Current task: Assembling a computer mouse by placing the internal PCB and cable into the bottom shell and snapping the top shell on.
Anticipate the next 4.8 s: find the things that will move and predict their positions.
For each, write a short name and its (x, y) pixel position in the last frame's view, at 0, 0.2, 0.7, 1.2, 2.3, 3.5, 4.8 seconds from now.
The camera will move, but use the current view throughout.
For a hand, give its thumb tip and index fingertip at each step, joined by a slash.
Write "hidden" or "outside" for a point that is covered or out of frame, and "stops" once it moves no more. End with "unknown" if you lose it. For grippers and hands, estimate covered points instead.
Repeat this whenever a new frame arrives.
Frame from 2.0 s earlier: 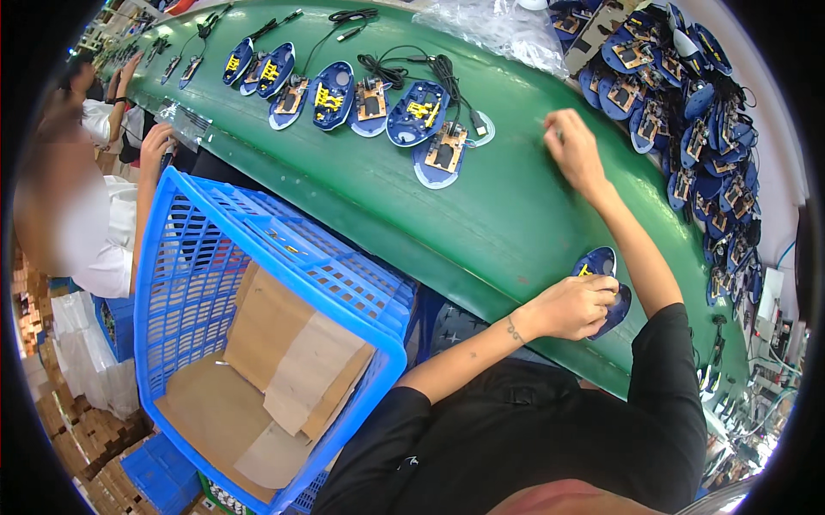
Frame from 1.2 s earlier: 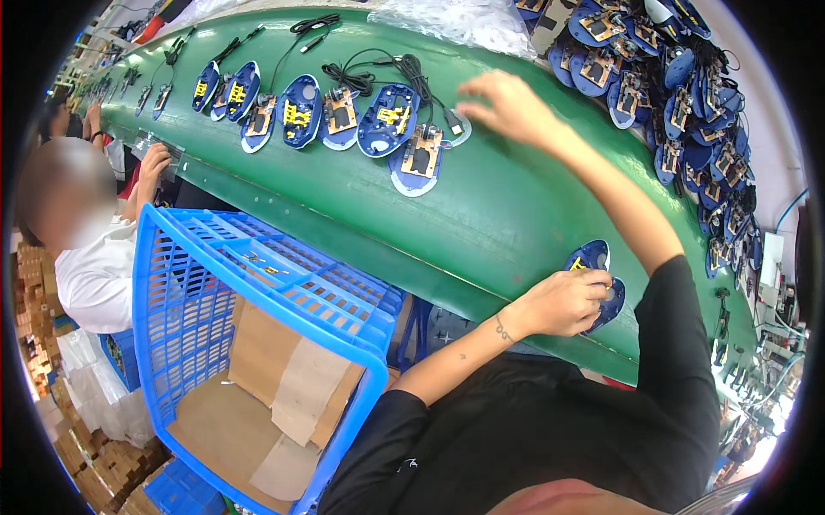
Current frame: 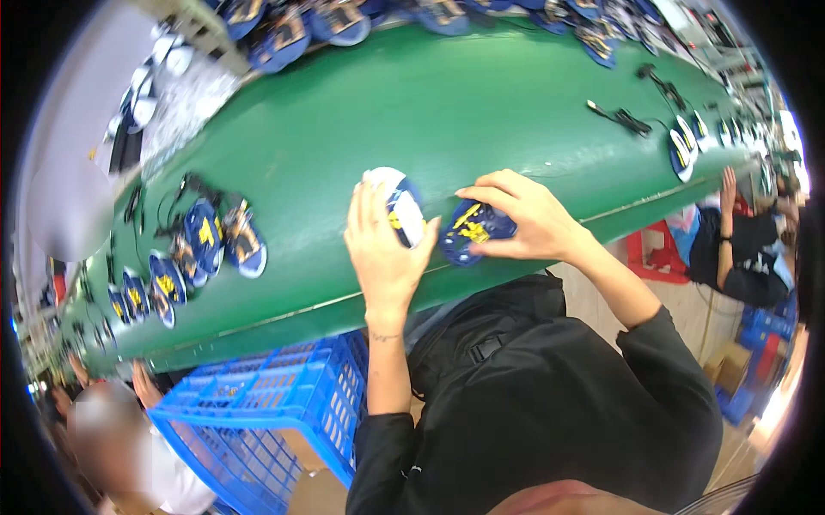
blue and white mouse top shell: (394, 206) (394, 209) (385, 197) (314, 192) (407, 203) (541, 117) (541, 117)
blue and white mouse top shell: (477, 229) (479, 199) (488, 164) (478, 170) outside hidden hidden
wired mouse base with PCB: (245, 238) (245, 238) (245, 238) (245, 238) (245, 238) (374, 250) (361, 229)
left hand: (429, 221)/(383, 182) (408, 225)/(369, 185) (345, 199)/(368, 165) (299, 190)/(308, 195) (385, 215)/(374, 206) (343, 239)/(354, 207) (362, 216)/(325, 196)
right hand: (482, 248)/(470, 192) (486, 190)/(492, 158) (505, 145)/(491, 138) (506, 138)/(484, 140) (398, 204)/(389, 183) (394, 214)/(380, 204) outside/(435, 513)

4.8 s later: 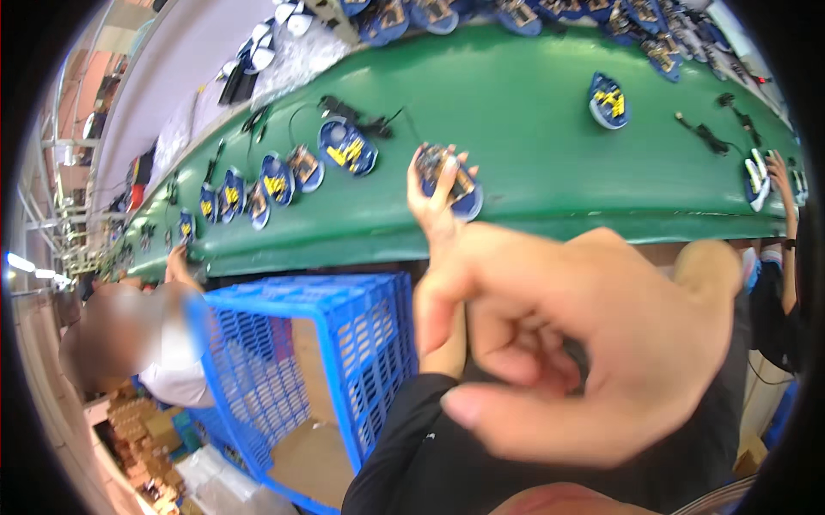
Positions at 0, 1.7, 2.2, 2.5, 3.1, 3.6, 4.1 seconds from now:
blue and white mouse top shell: (608, 100) (561, 138) (515, 145) (450, 175) (439, 175) (435, 183) (424, 186)
wired mouse base with PCB: (449, 183) (452, 193) (460, 189) (443, 189) (436, 187) (430, 194) (422, 195)
left hand: (452, 162)/(425, 146) (457, 177)/(434, 156) (472, 175)/(461, 156) (407, 181)/(443, 153) (439, 182)/(446, 154) (417, 180)/(433, 149) (444, 184)/(437, 164)
right hand: (489, 385)/(452, 329) (581, 134)/(576, 127) (513, 170)/(514, 126) (448, 198)/(457, 153) (461, 205)/(477, 148) (451, 201)/(447, 152) (450, 217)/(449, 160)

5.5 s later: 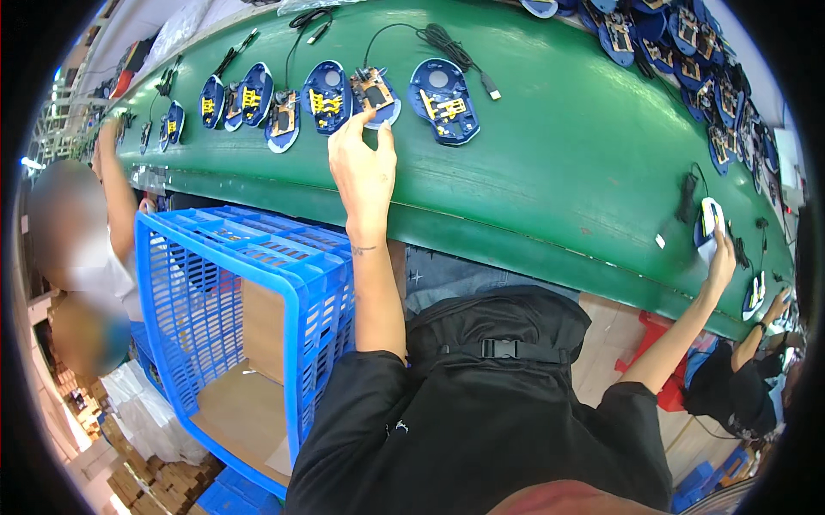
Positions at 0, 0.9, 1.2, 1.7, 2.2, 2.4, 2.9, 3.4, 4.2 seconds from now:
blue and white mouse top shell: (709, 225) (713, 257) stops
blue and white mouse top shell: (445, 100) (615, 136) (621, 153) (621, 153) (621, 153) (621, 153) (621, 153) (621, 153) (562, 168)
wired mouse base with PCB: (705, 230) (710, 259) stops
wired mouse base with PCB: (375, 98) (439, 136) (479, 212) (488, 234) (491, 241) (496, 239) (479, 228) (464, 197) (467, 209)
left hand: (387, 123)/(368, 111) (460, 119)/(446, 96) (493, 189)/(494, 161) (474, 179)/(490, 192) (483, 195)/(486, 210) (493, 197)/(488, 212) (450, 173)/(482, 178) (482, 182)/(458, 168) (468, 178)/(460, 164)
right hand: (719, 226)/(721, 230) (594, 149)/(619, 119) (484, 136)/(482, 122) (497, 177)/(496, 165) (502, 187)/(508, 177) (508, 185)/(513, 172) (517, 207)/(517, 189) (475, 226)/(475, 209) (544, 145)/(571, 106)

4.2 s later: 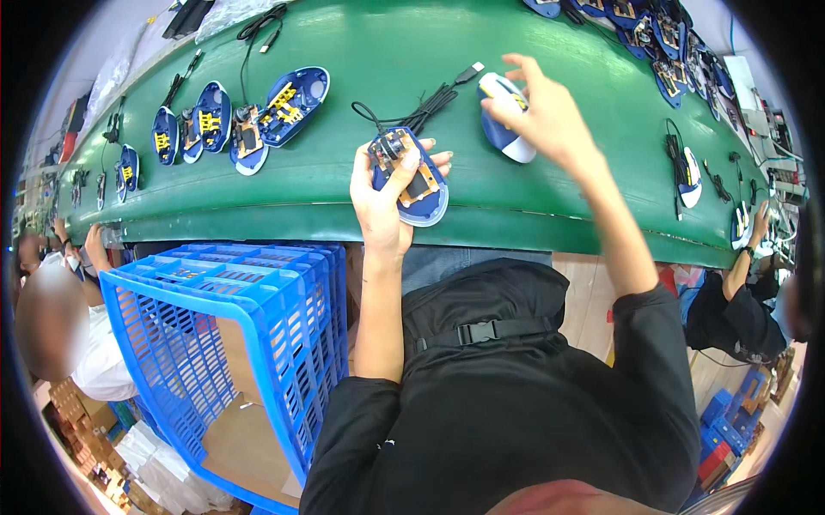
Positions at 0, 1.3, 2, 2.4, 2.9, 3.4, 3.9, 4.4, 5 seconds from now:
blue and white mouse top shell: (508, 117) (432, 198) (510, 206) (503, 171) (628, 128) (665, 202) stops
wired mouse base with PCB: (409, 175) (428, 203) (485, 212) (495, 181) (622, 135) (661, 206) stops
wired mouse base with PCB: (249, 142) (249, 142) (249, 142) (249, 142) (249, 142) (272, 129) (345, 174) (363, 189) (367, 194)
left hand: (412, 150)/(402, 139) (415, 180)/(420, 144) (447, 198)/(453, 160) (464, 170)/(464, 126) (418, 152)/(405, 127) (280, 121)/(237, 133) (352, 147)/(340, 110) (339, 155)/(342, 126) (371, 158)/(343, 130)
right hand: (488, 103)/(510, 61) (457, 228)/(490, 141) (480, 243)/(495, 190) (521, 143)/(495, 144) (659, 133)/(645, 119) (400, 116)/(372, 84) (418, 130)/(408, 92) (395, 175)/(394, 162) (423, 167)/(406, 149)

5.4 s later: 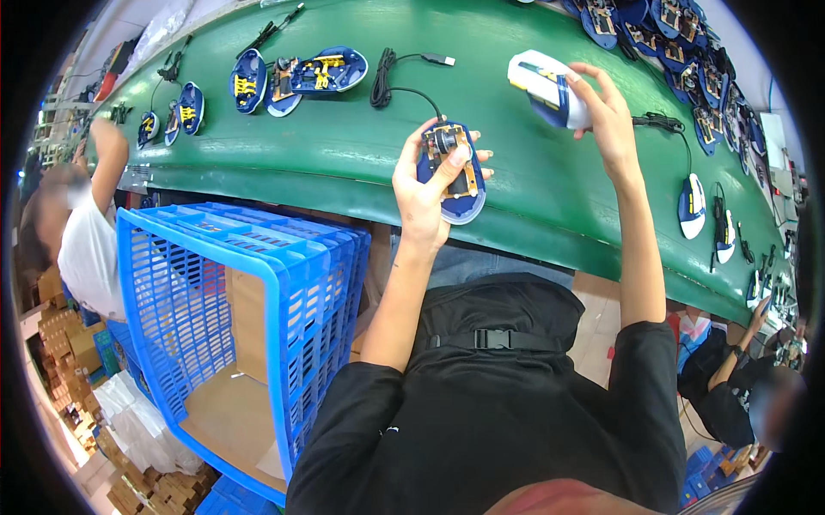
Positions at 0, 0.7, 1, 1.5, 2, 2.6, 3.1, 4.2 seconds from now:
blue and white mouse top shell: (548, 89) (471, 163) (473, 164) (495, 175) (546, 194) (672, 197) stops
blue and white mouse top shell: (329, 71) (329, 71) (329, 71) (329, 71) (329, 71) (329, 71) (500, 96) (557, 116)
wired mouse base with PCB: (452, 171) (458, 178) (463, 176) (491, 185) (551, 188) (668, 199) stops
wired mouse base with PCB: (284, 88) (284, 88) (284, 88) (284, 88) (284, 88) (284, 88) (308, 76) (463, 198)
left hand: (462, 147)/(445, 119) (413, 139)/(466, 117) (426, 154)/(462, 120) (470, 172)/(484, 132) (477, 176)/(492, 145) (319, 130)/(305, 117) (319, 70)/(282, 77) (437, 149)/(464, 164)
right hand: (561, 82)/(569, 76) (457, 201)/(466, 145) (464, 214)/(472, 142) (491, 227)/(535, 151) (519, 225)/(538, 177) (514, 119)/(516, 85) (528, 87)/(522, 94) (467, 148)/(470, 138)

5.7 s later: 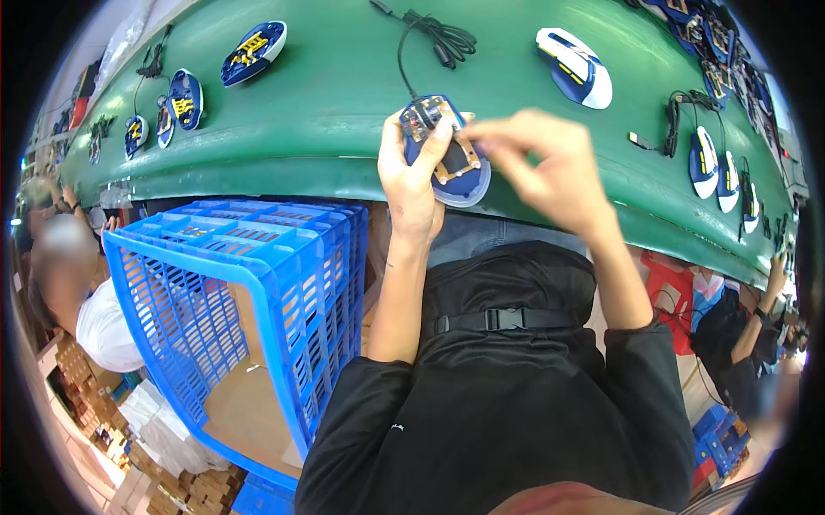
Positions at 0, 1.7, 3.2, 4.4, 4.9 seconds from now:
blue and white mouse top shell: (575, 67) (477, 170) (672, 124) stops
blue and white mouse top shell: (254, 53) (254, 53) (436, 46) (537, 105) (537, 105)
wired mouse base with PCB: (445, 149) (472, 160) (664, 127) stops
left hand: (440, 119)/(437, 108) (446, 192)/(436, 140) (382, 97)/(359, 81) (499, 97)/(490, 71) (500, 99)/(499, 79)
right hand: (489, 153)/(477, 131) (493, 210)/(507, 142) (472, 35)/(470, 38) unknown

